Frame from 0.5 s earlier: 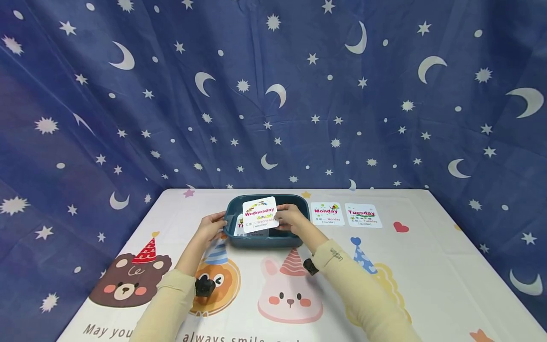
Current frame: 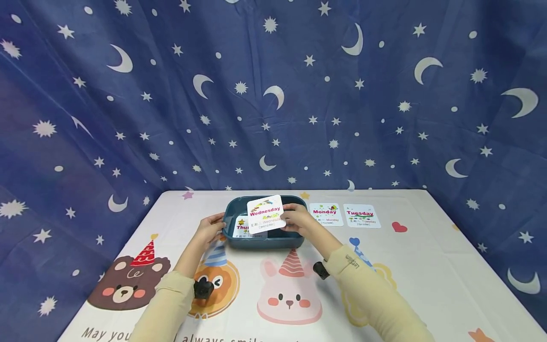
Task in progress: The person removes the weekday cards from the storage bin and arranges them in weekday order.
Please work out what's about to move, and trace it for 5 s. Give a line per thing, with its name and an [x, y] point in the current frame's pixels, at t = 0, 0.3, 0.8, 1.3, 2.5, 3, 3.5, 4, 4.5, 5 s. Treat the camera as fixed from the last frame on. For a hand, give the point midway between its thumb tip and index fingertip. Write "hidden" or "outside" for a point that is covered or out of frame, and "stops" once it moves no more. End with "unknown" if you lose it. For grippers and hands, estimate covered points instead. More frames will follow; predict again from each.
Wednesday card: [266, 214] [271, 213] [290, 213] [314, 216] [382, 217] [399, 211] [403, 215] [399, 216] stops
right hand: [279, 213] [285, 211] [305, 212] [329, 215] [397, 222] [414, 216] [416, 219] [418, 219] [413, 223] [413, 221]

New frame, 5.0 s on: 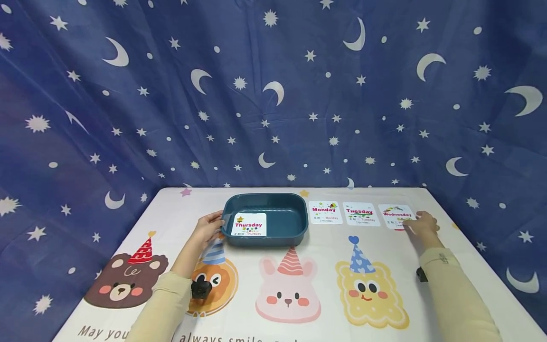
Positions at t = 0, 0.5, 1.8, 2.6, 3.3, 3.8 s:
right hand: [412, 220] [415, 215] [371, 201] [326, 206] [299, 208] [284, 210]

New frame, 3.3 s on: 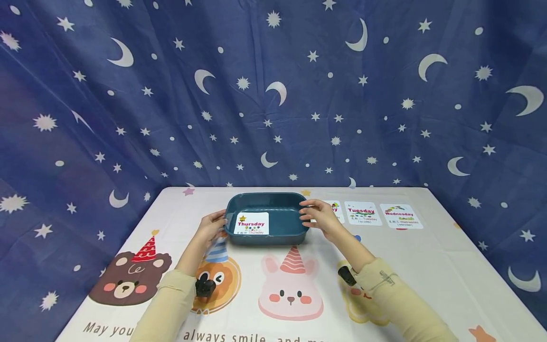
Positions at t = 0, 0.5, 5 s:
Thursday card: [251, 223] [251, 223] [261, 217]
right hand: [301, 207] [286, 209] [274, 215]

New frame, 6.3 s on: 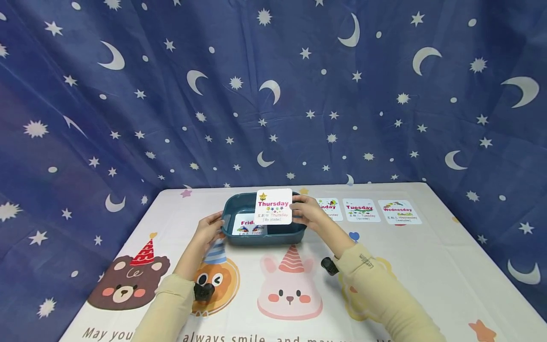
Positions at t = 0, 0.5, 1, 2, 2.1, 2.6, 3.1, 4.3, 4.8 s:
Thursday card: [273, 206] [286, 205] [304, 208] [327, 231] [329, 232] [329, 240] stops
right hand: [289, 203] [303, 204] [323, 208] [345, 228] [346, 229] [344, 234] [344, 236] [345, 235] [347, 230]

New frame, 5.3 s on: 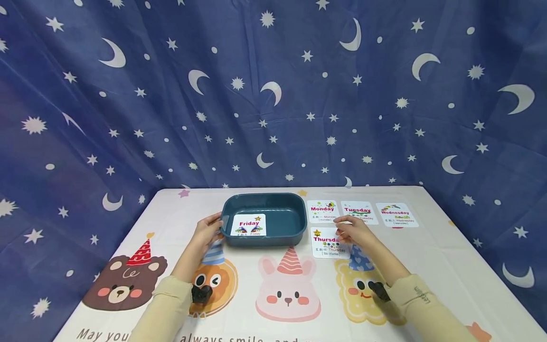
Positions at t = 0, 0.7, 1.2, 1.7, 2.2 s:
right hand: [334, 223] [305, 224] [289, 218] [280, 209] [273, 212]

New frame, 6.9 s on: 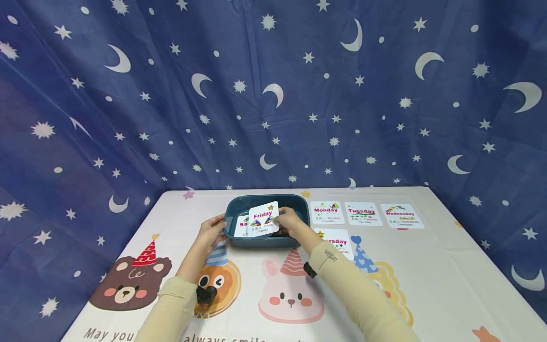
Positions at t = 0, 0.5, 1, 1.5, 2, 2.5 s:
Friday card: [263, 219] [270, 216] [280, 212] [287, 211] [303, 215] [320, 222]
right hand: [274, 218] [281, 214] [291, 211] [300, 210] [315, 215] [332, 220]

